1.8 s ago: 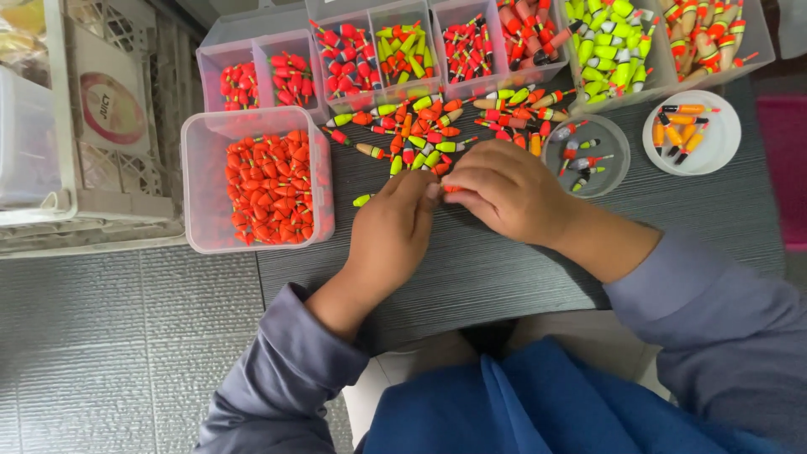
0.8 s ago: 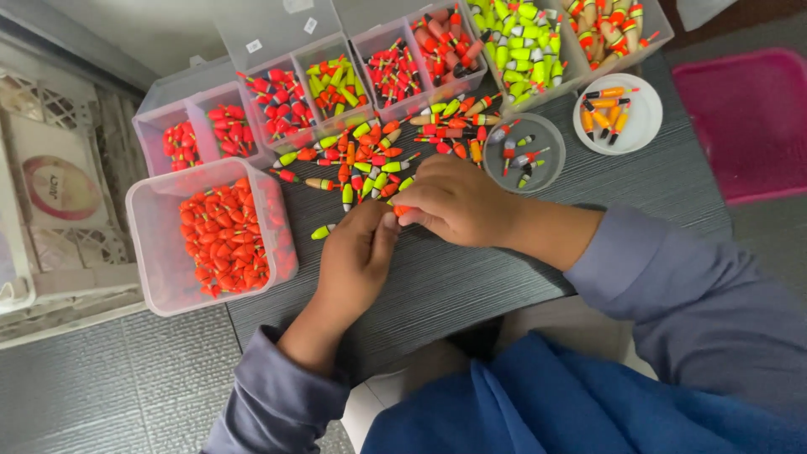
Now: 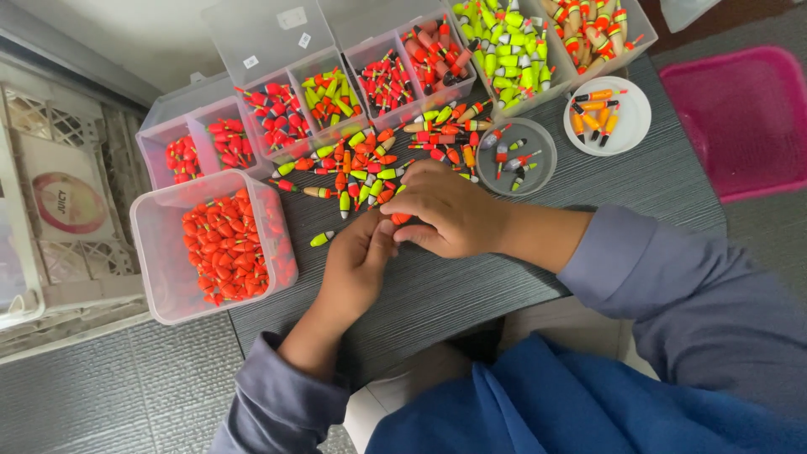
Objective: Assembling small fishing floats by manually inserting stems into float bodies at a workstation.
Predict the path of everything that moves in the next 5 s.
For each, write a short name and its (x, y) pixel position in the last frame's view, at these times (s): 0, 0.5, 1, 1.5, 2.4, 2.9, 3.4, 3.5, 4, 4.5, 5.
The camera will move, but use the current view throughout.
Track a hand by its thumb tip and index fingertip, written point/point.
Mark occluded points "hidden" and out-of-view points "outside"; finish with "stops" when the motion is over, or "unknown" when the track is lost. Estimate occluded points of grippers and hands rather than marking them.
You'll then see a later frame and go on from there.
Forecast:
orange float with thin stripe: (400, 217) (393, 213) (395, 220) (392, 217) (404, 226) (405, 239) (280, 250) (205, 262) hidden hidden hidden
small red float: hidden hidden hidden hidden hidden hidden hidden hidden (436, 177) (395, 221) (393, 223)
left hand: (385, 221)/(400, 242) (381, 220)/(396, 243) (379, 221)/(396, 249) (375, 219)/(393, 243) (387, 230)/(403, 252) (392, 238)/(403, 271) (280, 271)/(279, 299) (218, 275)/(219, 310) (371, 253)/(364, 249) (383, 232)/(389, 223) (380, 227)/(391, 231)
right hand: (395, 229)/(382, 211) (397, 225)/(381, 202) (396, 229)/(382, 209) (395, 224)/(384, 207) (401, 246)/(393, 217) (402, 257)/(398, 232) (405, 171)/(400, 163) (418, 158)/(409, 161) (439, 188)/(441, 165) (395, 225)/(389, 213) (391, 232)/(386, 213)

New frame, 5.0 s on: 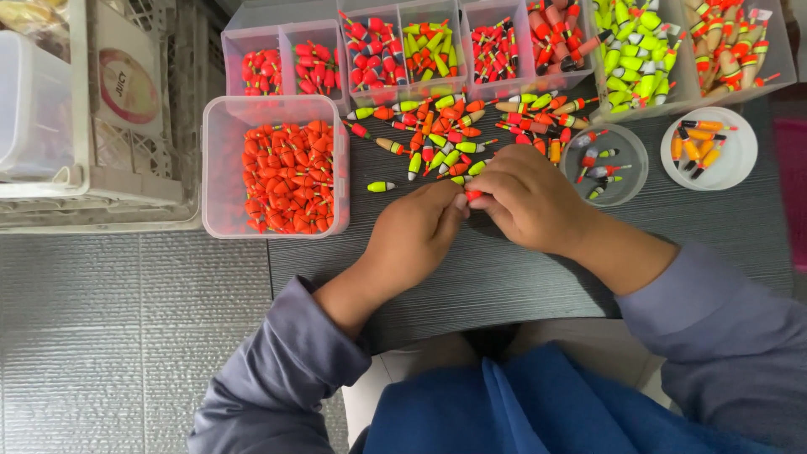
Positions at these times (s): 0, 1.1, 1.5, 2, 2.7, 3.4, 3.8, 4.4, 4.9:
small red float: (474, 195) (476, 201) (477, 202) (480, 199) (478, 196) (484, 205) (401, 177) hidden hidden
left hand: (462, 196)/(467, 204) (456, 195)/(464, 210) (462, 193)/(465, 210) (465, 197)/(469, 212) (465, 196)/(468, 201) (473, 202)/(479, 217) (381, 193)/(388, 190) (230, 104)/(226, 85) (436, 195)/(444, 174)
right hand: (471, 204)/(470, 184) (471, 211)/(471, 185) (472, 208)/(472, 190) (474, 206)/(475, 189) (473, 206)/(470, 182) (475, 216)/(478, 198) (489, 179)/(489, 169) (461, 194)/(465, 166) (467, 188)/(473, 166)

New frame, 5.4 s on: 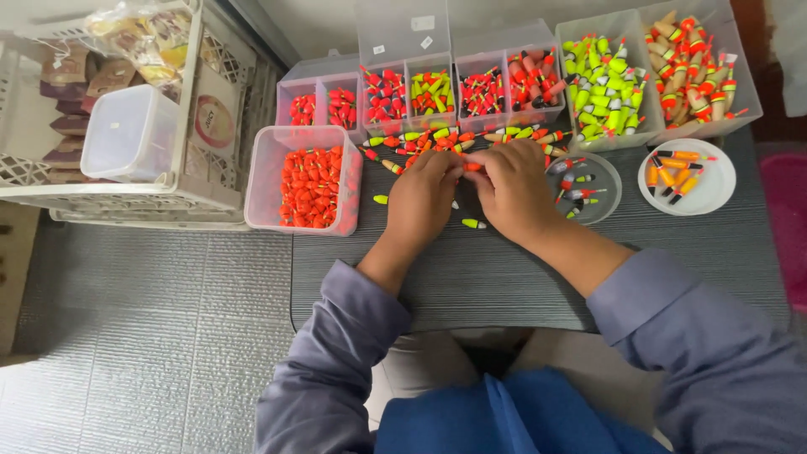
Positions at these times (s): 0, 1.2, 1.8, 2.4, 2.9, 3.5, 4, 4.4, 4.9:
orange float with thin stripe: (473, 166) (459, 180) (448, 174) (471, 196) (473, 195) (472, 194) (471, 191) (473, 188) (478, 185)
left hand: (457, 170)/(458, 165) (443, 179)/(446, 177) (433, 173)/(437, 173) (458, 194)/(458, 197) (459, 193)/(457, 194) (457, 192)/(457, 191) (458, 190)/(460, 189) (460, 186)/(463, 183) (461, 186)/(466, 182)
right hand: (464, 172)/(472, 156) (451, 186)/(464, 172) (443, 240)/(458, 218) (474, 194)/(480, 192) (479, 194)/(487, 195) (469, 199)/(475, 181) stops

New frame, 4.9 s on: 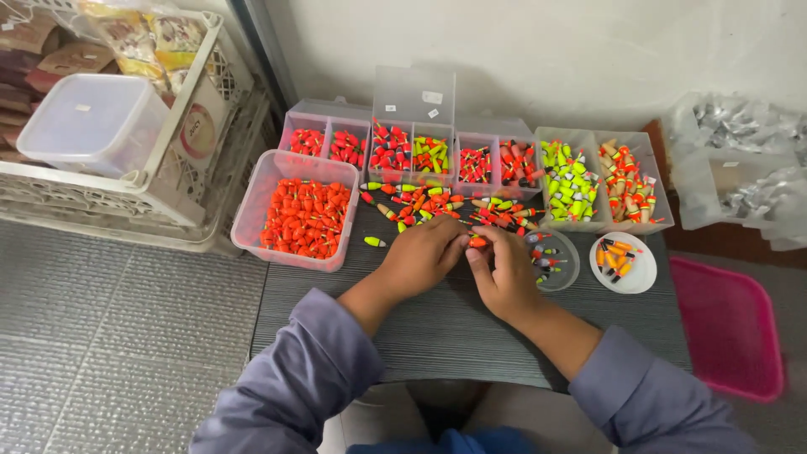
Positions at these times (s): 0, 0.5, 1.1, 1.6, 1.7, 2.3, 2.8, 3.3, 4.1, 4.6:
left hand: (465, 240)/(467, 238) (468, 244)/(466, 239) (323, 233)/(303, 218) (413, 371)/(412, 368) outside/(433, 443) outside (444, 420)/(474, 407) (412, 225)/(412, 217) (432, 227)/(437, 249) (439, 235)/(445, 245)
right hand: (468, 250)/(474, 234) (468, 251)/(474, 240) (462, 266)/(465, 247) (450, 262)/(454, 247) (443, 261)/(448, 244) (402, 251)/(400, 227) (408, 238)/(405, 227) (417, 219)/(431, 209) (446, 232)/(437, 224) (451, 220)/(447, 207)

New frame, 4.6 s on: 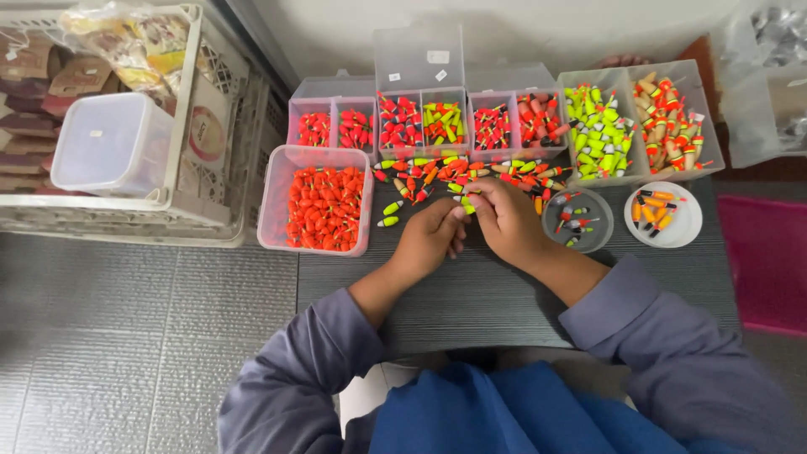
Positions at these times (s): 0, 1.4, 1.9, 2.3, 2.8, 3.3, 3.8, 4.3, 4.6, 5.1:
neon yellow and white float: (468, 206) (467, 214) (467, 214) (466, 211) (470, 216) (471, 215) (471, 212) (606, 113) hidden hidden
left hand: (461, 209)/(469, 218) (459, 208)/(472, 217) (458, 206)/(472, 216) (456, 204)/(469, 211) (454, 202)/(470, 216) (462, 210)/(473, 216) (463, 210)/(469, 209) (455, 200)/(459, 201) (441, 199)/(449, 205) (445, 201)/(453, 206)
right hand: (472, 195)/(466, 182) (472, 201)/(464, 186) (471, 202)/(465, 187) (471, 204)/(465, 188) (477, 202)/(469, 189) (473, 207)/(464, 191) (474, 204)/(464, 189) (615, 117)/(617, 113) (500, 181)/(501, 167) (511, 183)/(515, 172)

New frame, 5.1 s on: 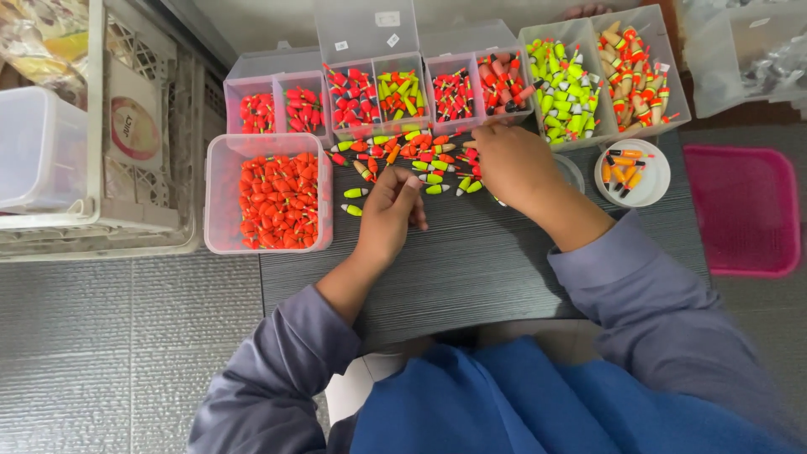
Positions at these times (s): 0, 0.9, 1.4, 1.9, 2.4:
left hand: (410, 182)/(419, 187) (419, 184)/(434, 182) (422, 180)/(441, 195) stops
right hand: (479, 154)/(482, 143) (436, 177)/(421, 167) (449, 180)/(431, 170) stops

